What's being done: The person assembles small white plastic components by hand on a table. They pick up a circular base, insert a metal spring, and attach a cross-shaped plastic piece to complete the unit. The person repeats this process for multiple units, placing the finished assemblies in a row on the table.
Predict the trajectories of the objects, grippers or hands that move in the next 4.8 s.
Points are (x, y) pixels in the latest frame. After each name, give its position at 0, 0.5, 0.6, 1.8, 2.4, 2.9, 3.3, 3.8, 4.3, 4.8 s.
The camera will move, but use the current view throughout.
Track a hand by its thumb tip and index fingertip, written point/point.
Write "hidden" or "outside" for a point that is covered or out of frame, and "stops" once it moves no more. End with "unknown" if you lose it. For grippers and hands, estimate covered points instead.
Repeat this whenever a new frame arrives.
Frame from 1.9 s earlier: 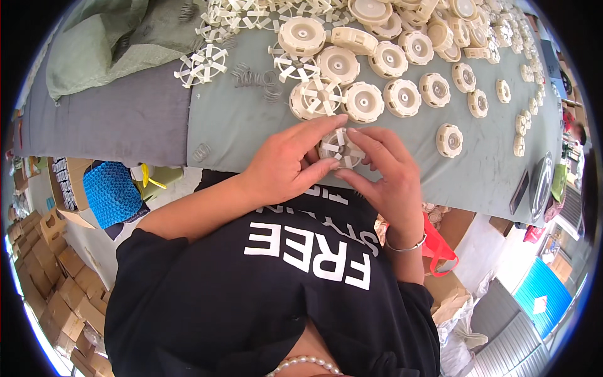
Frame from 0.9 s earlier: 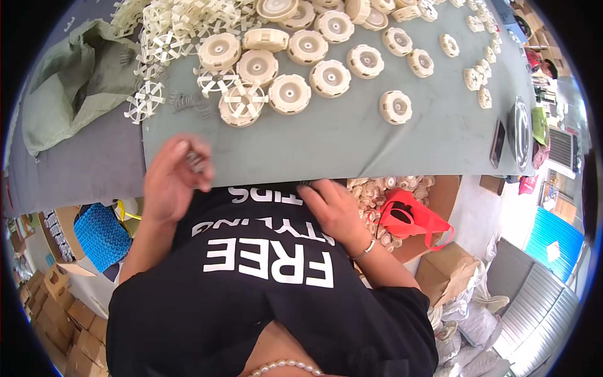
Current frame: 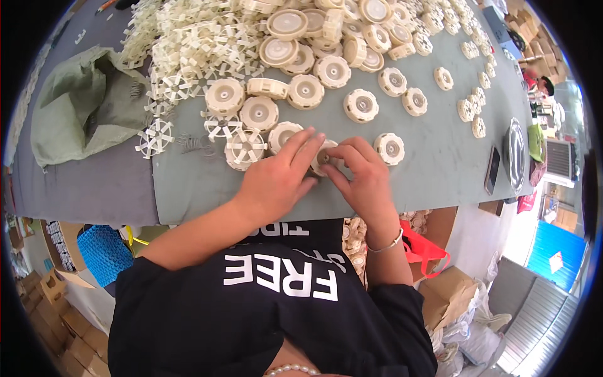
round cream plastic base: (325, 157) (333, 157) (332, 158) (320, 170) hidden hidden hidden hidden hidden hidden
white spoked plastic piece: (246, 147) (233, 153) (252, 127) (320, 169) hidden hidden hidden hidden hidden hidden
round cream plastic base: (389, 148) (389, 148) (389, 148) (389, 148) (388, 144) (314, 153) (315, 166) (312, 169) (312, 170) (315, 175)
tangled bunch of white spoked pieces: hidden hidden hidden hidden hidden (232, 43) (249, 39) (306, 99) (260, 77) (240, 121)
white spoked plastic piece: hidden hidden hidden hidden hidden hidden hidden hidden (374, 71) (371, 159)
left hand: (309, 183)/(321, 141) (285, 200)/(295, 185) (278, 194)/(287, 178) (315, 179)/(319, 147) (303, 181)/(326, 162) (325, 194)/(320, 147) (320, 187)/(325, 147) (312, 189)/(321, 151) (310, 191)/(320, 154) (309, 196)/(323, 152)
right hand: (328, 168)/(332, 154) (246, 166)/(232, 128) (268, 153)/(262, 112) (330, 189)/(327, 153) (389, 158)/(408, 129) (244, 58)/(242, 25) (288, 48)/(286, 17) (348, 149)/(348, 139) (388, 88)/(395, 83) (369, 179)/(385, 147)

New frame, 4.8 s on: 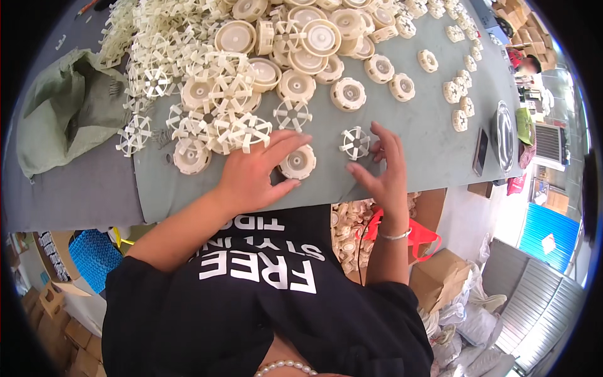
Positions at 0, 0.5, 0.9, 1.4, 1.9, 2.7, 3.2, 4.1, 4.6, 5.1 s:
round cream plastic base: (298, 161) (296, 163) (294, 163) (293, 163) (292, 174) hidden hidden hidden hidden hidden
round cream plastic base: (349, 93) (349, 93) (349, 93) (349, 93) (349, 93) (349, 93) (319, 128) (311, 160) hidden hidden
tangled bunch of white spoked pieces: (221, 104) (221, 104) (221, 104) (221, 104) (221, 104) (221, 104) (221, 104) (221, 104) (217, 116) (275, 104)
white spoked plastic piece: (355, 143) (341, 155) (324, 160) (299, 164) (294, 175) hidden hidden hidden hidden hidden
white spoked plastic piece: (292, 115) (292, 115) (292, 115) (292, 115) (292, 115) (292, 115) (359, 155) (309, 158) hidden hidden
white spoked plastic piece: hidden hidden hidden hidden hidden hidden hidden hidden (250, 149) (330, 158)
left hand: (294, 184)/(305, 138) (293, 179)/(304, 143) (296, 176)/(302, 142) (291, 173)/(301, 132) (280, 189)/(292, 142) (277, 147)/(276, 131) (322, 154)/(316, 118) (303, 167)/(315, 131) (243, 162)/(258, 142) (311, 173)/(344, 152)
right hand: (354, 164)/(369, 130) (340, 175)/(350, 137) (329, 181)/(329, 143) (312, 183)/(302, 147) (305, 199)/(295, 161) (356, 129)/(365, 91) (352, 173)/(369, 142) (317, 177)/(313, 144) (378, 132)/(393, 102) (328, 181)/(331, 132)

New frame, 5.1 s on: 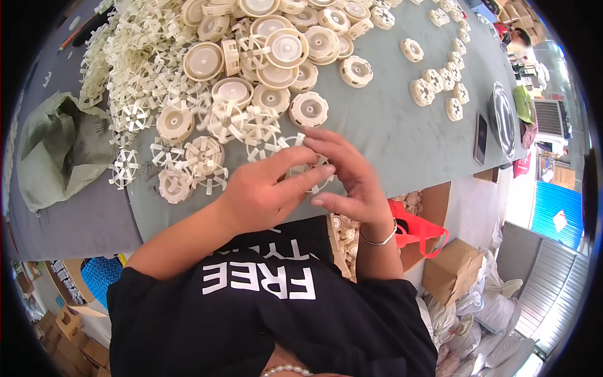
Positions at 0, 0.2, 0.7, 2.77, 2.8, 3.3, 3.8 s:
round cream plastic base: (355, 71) (355, 71) (355, 71) (316, 128) (311, 138) (297, 160) (297, 160)
round cream plastic base: (270, 99) (270, 99) (270, 99) (270, 99) (270, 99) (275, 102) (304, 125)
tangled bunch of white spoked pieces: (240, 127) (236, 124) (188, 119) stops
white spoked plastic piece: (311, 172) (309, 171) (362, 122) hidden hidden hidden hidden
metal coil spring: hidden hidden hidden (232, 170) (230, 169) (335, 127) (319, 127)
left hand: (295, 187)/(324, 163) (279, 183)/(296, 140) (320, 154)/(325, 105) (260, 158)/(260, 138) (255, 154)/(254, 134) (295, 133)/(292, 105) (318, 185)/(315, 152)
right hand: (312, 195)/(308, 144) (314, 195)/(313, 157) (358, 138)/(369, 109) (317, 144)/(328, 104) (310, 156)/(321, 115) (327, 142)/(333, 123) (325, 136)/(319, 118)

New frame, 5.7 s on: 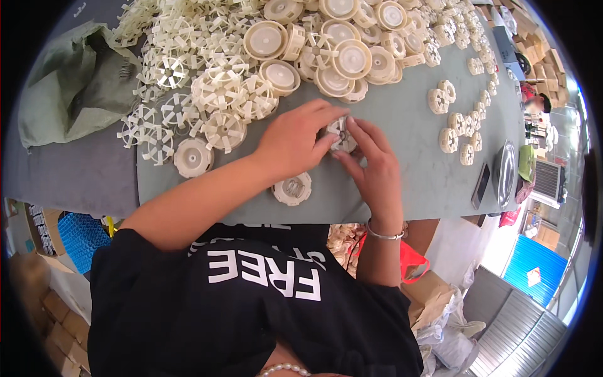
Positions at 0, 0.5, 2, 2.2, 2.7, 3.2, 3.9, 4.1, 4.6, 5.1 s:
round cream plastic base: (292, 187) (298, 180) (304, 186) (304, 183) (305, 183) (305, 188) hidden hidden hidden hidden
white spoked plastic piece: hidden hidden (381, 166) (378, 162) (322, 196) (305, 189) hidden hidden hidden hidden
left hand: (333, 137)/(342, 109) (297, 201)/(303, 179) (292, 208)/(315, 166) (289, 205)/(315, 163) (300, 205)/(309, 159) (294, 198)/(309, 164) (260, 174)/(272, 149) (266, 160)/(279, 137) (185, 128)/(184, 111) (159, 104)/(157, 96)
right hand: (337, 156)/(347, 126) (305, 118)/(305, 98) (382, 186)/(399, 162) (373, 181)/(392, 150) (328, 212)/(331, 174) (311, 211)/(311, 175) (283, 125)/(293, 82) (320, 130)/(359, 95) (245, 181)/(240, 153) (184, 144)/(186, 120)

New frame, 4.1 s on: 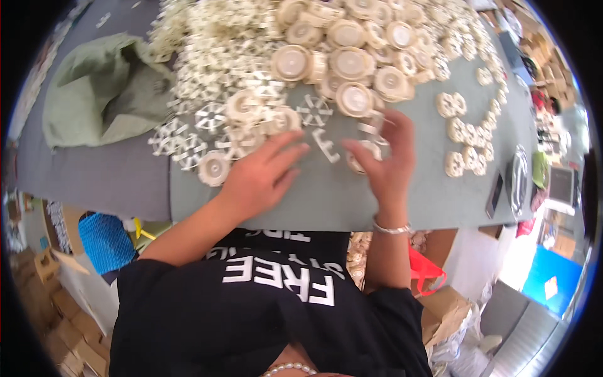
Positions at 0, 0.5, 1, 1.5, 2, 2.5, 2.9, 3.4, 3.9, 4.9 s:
bunch of metal springs: hidden hidden (202, 129) (197, 130) (271, 194) (311, 224) (334, 196) (332, 217) (331, 214) (329, 213)
round cream plastic base: (385, 130) (385, 130) (385, 130) (385, 130) (385, 130) (389, 151) (377, 173) stops
round cream plastic base: hidden hidden hidden hidden hidden hidden (370, 107) (367, 141) stops
round cream plastic base: hidden hidden hidden hidden hidden hidden hidden (409, 93) (393, 151) (393, 151)
round cream plastic base: hidden hidden hidden hidden hidden hidden hidden (387, 86) (382, 91) (364, 105)
round cream plastic base: hidden hidden hidden hidden hidden hidden hidden (427, 75) (427, 75) (437, 88)
left hand: (292, 172)/(305, 151) (218, 139)/(217, 123) (194, 116)/(192, 107) (142, 92)/(140, 89) (260, 149)/(292, 162) (333, 207)/(340, 191) (346, 201)/(352, 192) (343, 220)/(347, 215) stops
right hand: (342, 145)/(377, 113) (274, 191)/(270, 164) (217, 153)/(221, 131) (198, 144)/(195, 117) (273, 206)/(273, 174) (389, 171)/(396, 156) (363, 125)/(370, 113) (400, 110)/(413, 90) (374, 107)/(383, 86) (438, 97)/(445, 86)

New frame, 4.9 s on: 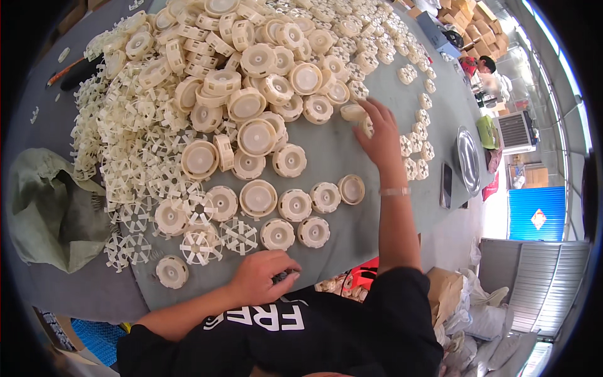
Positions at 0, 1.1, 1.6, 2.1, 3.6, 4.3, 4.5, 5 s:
bunch of metal springs: (282, 276) (280, 275) (278, 274) (269, 297) (265, 272) (257, 277) (261, 266) (253, 263)
round cream plastic base: (351, 189) (351, 189) (354, 193) (342, 228) stops
round cream plastic base: (354, 113) (328, 169) stops
round cream plastic base: hidden (337, 88) (330, 141) stops
left hand: (294, 278)/(296, 271) (293, 276)/(296, 270) (293, 275)/(294, 268) (278, 287)/(292, 247) (260, 273)/(267, 256) (249, 262)/(267, 264) (253, 259)/(268, 253) (262, 265)/(264, 249)
right hand: (358, 121)/(363, 107) (335, 101)/(337, 83) (352, 204)/(361, 182) (307, 284)/(304, 272) (276, 279)/(276, 263) (277, 299)/(271, 294) (302, 246)/(304, 226) (282, 242)/(275, 226)

